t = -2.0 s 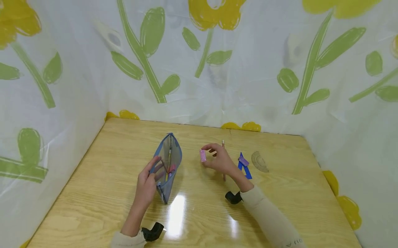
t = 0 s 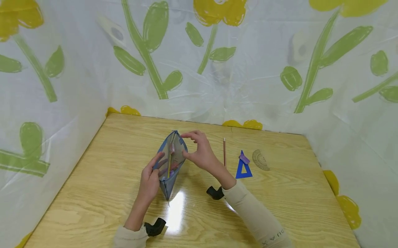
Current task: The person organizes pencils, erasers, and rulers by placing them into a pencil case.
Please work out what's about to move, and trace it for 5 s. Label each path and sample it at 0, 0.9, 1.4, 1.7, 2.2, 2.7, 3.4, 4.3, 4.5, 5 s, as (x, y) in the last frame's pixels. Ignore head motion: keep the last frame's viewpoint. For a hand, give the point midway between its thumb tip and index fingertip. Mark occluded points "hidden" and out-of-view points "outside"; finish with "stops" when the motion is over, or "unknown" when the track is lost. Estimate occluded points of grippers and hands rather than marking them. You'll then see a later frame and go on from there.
red pencil: (225, 156) (225, 156) (225, 156) (225, 156) (229, 159) (228, 159) (227, 162) (221, 158) (220, 156) (215, 154)
right hand: (180, 144) (201, 151) (217, 150) (224, 152) (223, 154) (221, 157) (221, 158) (217, 150) (216, 150) (212, 149)

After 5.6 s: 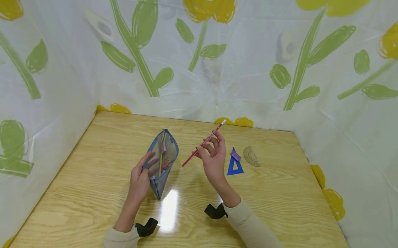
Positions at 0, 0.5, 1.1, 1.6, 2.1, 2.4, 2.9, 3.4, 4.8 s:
red pencil: (204, 143) (188, 144) (172, 149) (169, 149) (159, 159) (158, 162) stops
right hand: (203, 139) (188, 140) (169, 148) (166, 148) (165, 150) (170, 151) (182, 156) (203, 162) (239, 160)

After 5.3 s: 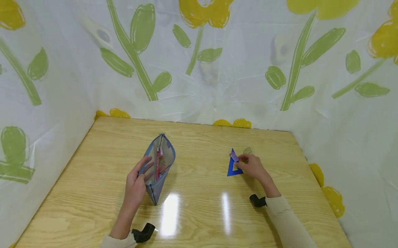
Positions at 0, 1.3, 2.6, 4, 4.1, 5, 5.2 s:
purple eraser: (234, 157) (226, 156) (187, 159) (161, 172) stops
right hand: (236, 162) (228, 157) (189, 161) (166, 157) (169, 155) (199, 158) (208, 157)

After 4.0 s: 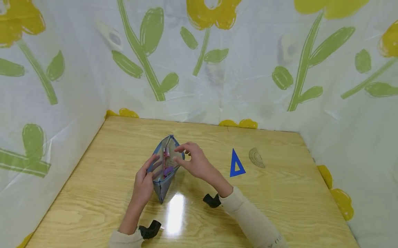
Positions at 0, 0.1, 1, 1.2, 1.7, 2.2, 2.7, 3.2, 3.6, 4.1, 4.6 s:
blue triangle ruler: (236, 166) (236, 166) (236, 166) (236, 166) (236, 166) (235, 162) (229, 167) (230, 168) (229, 173) stops
right hand: (172, 155) (176, 154) (205, 156) (214, 156) (231, 158) (234, 162) (229, 162) (228, 165) (229, 169) (227, 171) (226, 174)

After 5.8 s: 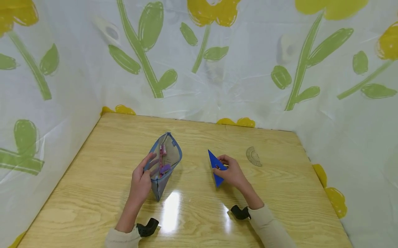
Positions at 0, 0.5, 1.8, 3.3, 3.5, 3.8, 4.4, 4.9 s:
blue triangle ruler: (217, 168) (209, 163) (184, 148) (162, 168) stops
right hand: (213, 167) (204, 162) (179, 146) (167, 156) (171, 155) (186, 158) (227, 160) (248, 160)

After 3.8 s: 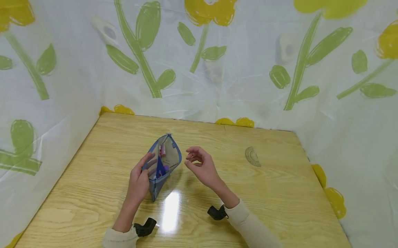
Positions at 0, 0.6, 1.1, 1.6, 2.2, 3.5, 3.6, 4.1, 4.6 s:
clear protractor: (252, 156) (252, 156) (252, 156) (248, 157) (250, 157) (257, 168) (257, 169) (251, 174) (240, 176)
right hand: (184, 158) (225, 160) (247, 160) (242, 159) (247, 160) (256, 172) (255, 172) (245, 174) (236, 170)

